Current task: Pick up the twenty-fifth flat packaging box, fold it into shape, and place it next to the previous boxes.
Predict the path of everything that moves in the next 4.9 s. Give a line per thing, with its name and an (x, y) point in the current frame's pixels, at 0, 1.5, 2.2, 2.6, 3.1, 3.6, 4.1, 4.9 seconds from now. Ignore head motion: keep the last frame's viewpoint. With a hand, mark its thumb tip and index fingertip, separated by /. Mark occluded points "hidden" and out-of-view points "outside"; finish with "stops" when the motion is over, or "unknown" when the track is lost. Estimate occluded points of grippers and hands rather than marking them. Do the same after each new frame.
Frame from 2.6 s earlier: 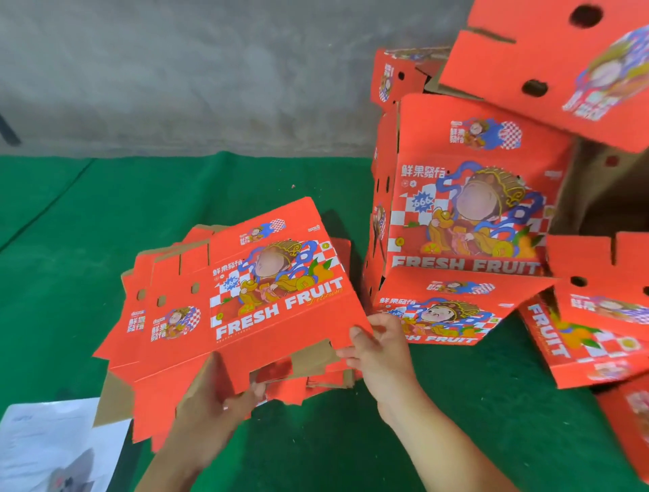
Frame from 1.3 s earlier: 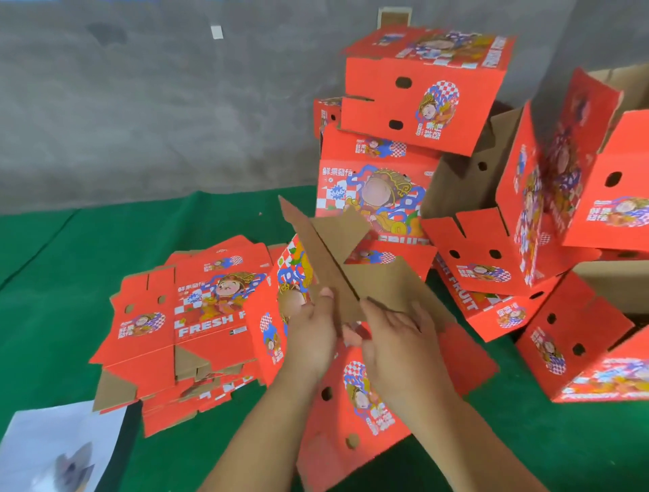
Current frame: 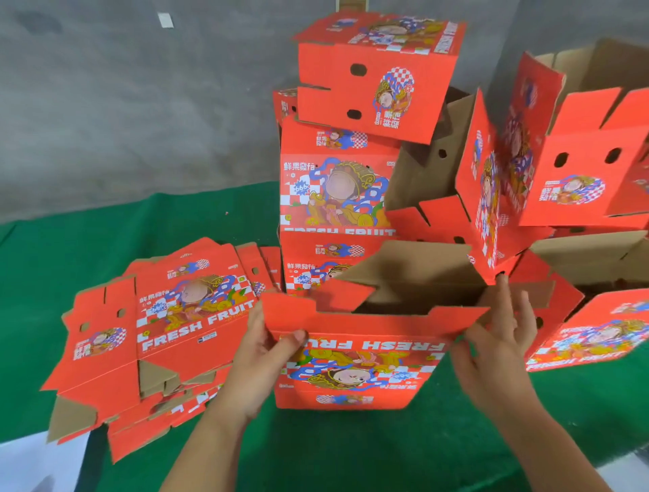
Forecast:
red fresh fruit cardboard box: (375, 330) (373, 330) (374, 333) (378, 339) (382, 348) (394, 365) (390, 345) (500, 316)
left hand: (304, 335)/(299, 306) (300, 315)/(290, 265) (358, 275)/(363, 253) (341, 261)/(351, 281) (358, 302)/(319, 269) (303, 290)/(310, 299) (346, 366)/(318, 343) (455, 285)/(452, 318)
right hand: (458, 341)/(452, 339) (452, 328)/(452, 270) (461, 339)/(451, 290) (452, 291)/(445, 317) (396, 318)/(424, 286) (468, 283)/(442, 297) (446, 396)/(461, 350) (477, 372)/(515, 353)

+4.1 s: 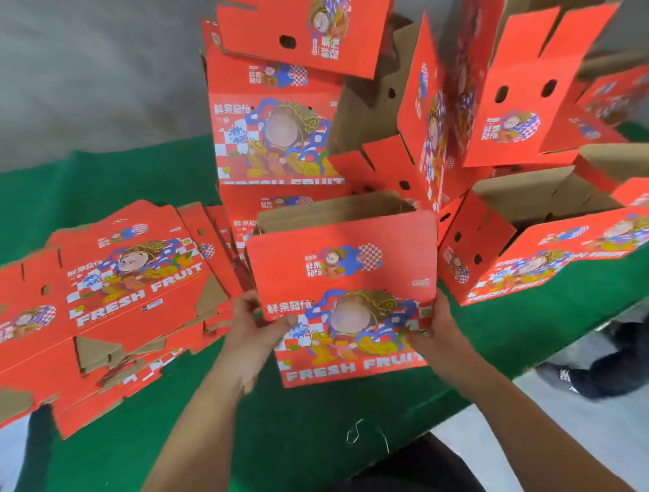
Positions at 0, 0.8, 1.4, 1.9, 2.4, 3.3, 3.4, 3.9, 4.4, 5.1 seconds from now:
red fresh fruit cardboard box: (345, 294) (429, 274) (451, 256) (455, 248) (446, 244) (411, 268) (409, 272) (415, 266) (416, 274) (429, 275)
left hand: (300, 319)/(273, 300) (403, 230)/(404, 263) (389, 271)/(393, 269) (428, 272)/(428, 284) (420, 263)/(413, 272) (394, 279)/(382, 291) (389, 292)/(395, 296) (390, 288)/(395, 292) (386, 278)/(399, 274) (400, 268)/(408, 267)
right hand: (398, 335)/(413, 292) (428, 310)/(462, 290) (384, 313)/(444, 284) (408, 290)/(473, 276) (405, 296)/(465, 264) (504, 304)/(487, 318) (514, 297)/(490, 312) (523, 270)/(489, 282) (520, 282)/(503, 290) (535, 284)/(511, 276)

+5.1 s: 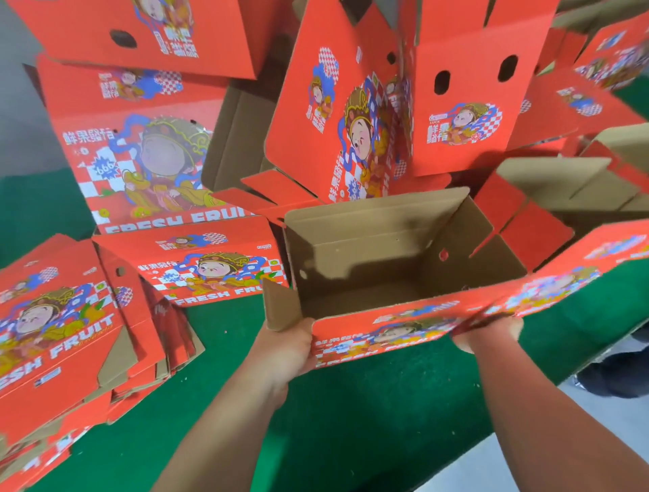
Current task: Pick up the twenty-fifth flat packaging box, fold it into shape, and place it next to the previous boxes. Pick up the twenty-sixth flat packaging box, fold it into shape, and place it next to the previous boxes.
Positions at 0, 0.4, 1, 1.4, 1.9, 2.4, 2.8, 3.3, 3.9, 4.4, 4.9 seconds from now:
red fresh fruit cardboard box: (398, 279) (387, 280) (413, 264) stops
red fresh fruit cardboard box: (46, 330) (46, 330) (46, 330) (46, 330) (34, 343) (30, 355) (67, 369) (82, 382) (98, 380) (160, 377) (139, 397)
left hand: (313, 323)/(321, 323) (315, 290)/(318, 295) (242, 391)/(246, 382) (74, 455)/(79, 441) outside outside outside outside outside outside outside
right hand: (501, 306)/(475, 294) (470, 319)/(449, 319) (282, 386)/(274, 385) (123, 371)/(127, 361) (103, 356)/(136, 337) (106, 381)/(90, 364) (152, 375)/(139, 355) (135, 384)/(127, 396) (187, 317)/(153, 339) (223, 285)/(197, 272) (33, 366)/(20, 350)

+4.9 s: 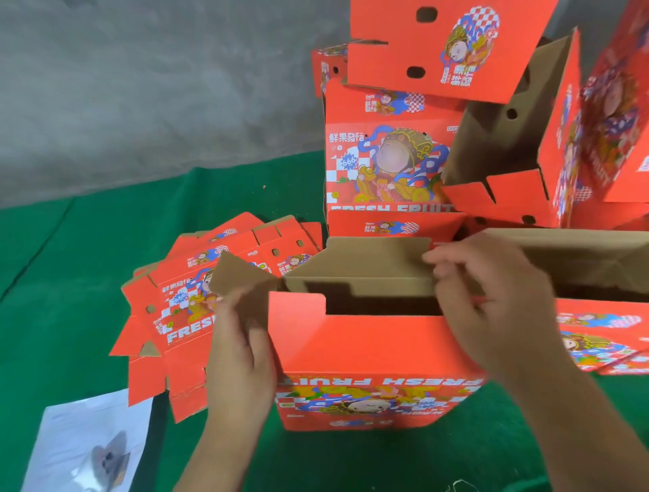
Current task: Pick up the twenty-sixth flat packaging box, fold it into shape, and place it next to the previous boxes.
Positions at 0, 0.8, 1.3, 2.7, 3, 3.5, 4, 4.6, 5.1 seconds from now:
red fresh fruit cardboard box: (370, 340) (358, 345) (360, 350) (387, 347) (396, 328) (437, 246) (583, 157) (470, 270) (470, 270)
left hand: (251, 322)/(259, 289) (311, 304)/(300, 249) (313, 288)/(299, 283) (275, 289)/(299, 307) (280, 295)/(283, 249) (338, 266)/(312, 210) (479, 225)/(481, 148) (545, 290)/(563, 275) (441, 303)/(460, 297)
right hand: (446, 266)/(429, 256) (428, 325)/(451, 261) (403, 280)/(405, 266) (449, 260)/(423, 274) (493, 278)/(484, 262) (595, 249)/(589, 208) outside (548, 300)/(555, 277) (448, 315)/(430, 290)

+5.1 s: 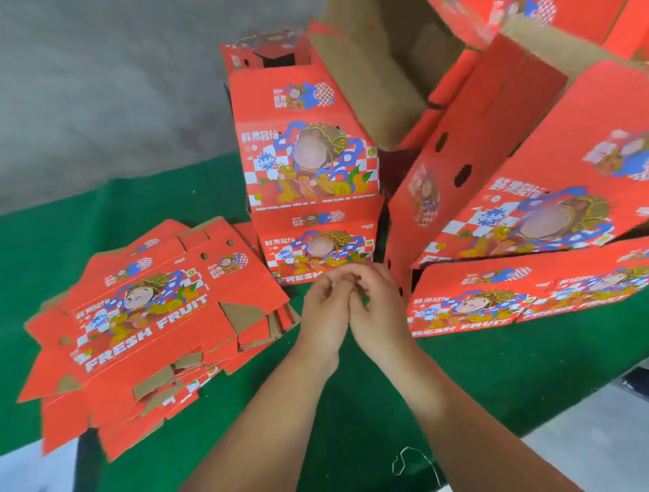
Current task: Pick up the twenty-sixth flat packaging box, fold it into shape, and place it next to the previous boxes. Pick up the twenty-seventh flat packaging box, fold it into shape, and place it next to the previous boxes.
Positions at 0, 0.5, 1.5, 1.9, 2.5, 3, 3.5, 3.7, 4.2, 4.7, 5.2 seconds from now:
red fresh fruit cardboard box: (157, 314) (157, 314) (133, 295) (106, 318) (108, 357) (104, 320) (188, 332) (221, 357) (215, 352) (226, 366) (191, 354)
left hand: (348, 285)/(363, 277) (218, 339)/(222, 334) (195, 359)/(147, 330) (99, 383)/(56, 377) (156, 409)/(155, 386) (206, 316)/(213, 311) (147, 290)/(87, 251) (181, 332)/(177, 328) (169, 347)/(192, 344) (151, 358)/(152, 338) (108, 380)/(109, 340)
right hand: (356, 295)/(336, 275) (226, 331)/(227, 309) (202, 313)/(199, 314) (194, 307)/(191, 303) (220, 285)/(211, 276) (177, 259)/(190, 208) (232, 267)/(217, 265) (241, 310)/(245, 301) (235, 345)/(221, 307) (321, 298)/(314, 304) (325, 288)/(338, 297)

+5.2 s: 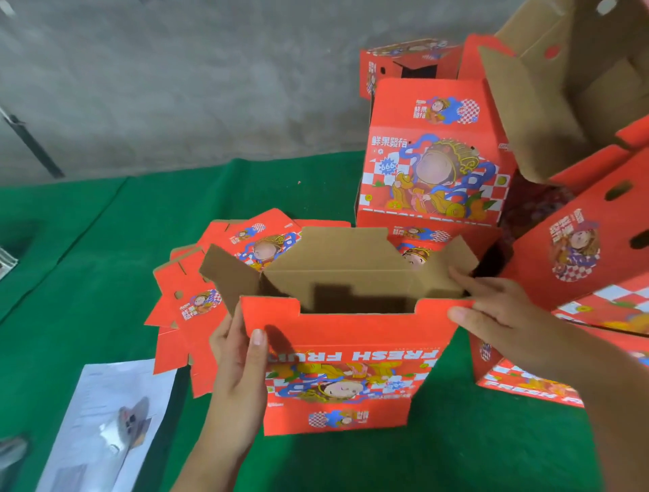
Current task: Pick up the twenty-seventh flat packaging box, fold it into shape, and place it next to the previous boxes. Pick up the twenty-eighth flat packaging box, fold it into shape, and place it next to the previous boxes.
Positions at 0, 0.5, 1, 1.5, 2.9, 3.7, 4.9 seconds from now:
red fresh fruit cardboard box: (345, 340) (349, 367) (348, 366) (351, 371) (382, 356) (404, 285) (444, 299)
left hand: (254, 333)/(252, 297) (254, 358)/(255, 308) (298, 324)/(302, 305) (290, 324)/(301, 314) (250, 310)/(253, 327) (353, 326)/(331, 308) (281, 329)/(267, 313)
right hand: (452, 314)/(456, 326) (413, 333)/(454, 266) (401, 358)/(395, 328) (383, 309)/(401, 318) (470, 307)/(444, 299) (447, 308)/(466, 296) (292, 318)/(294, 306)

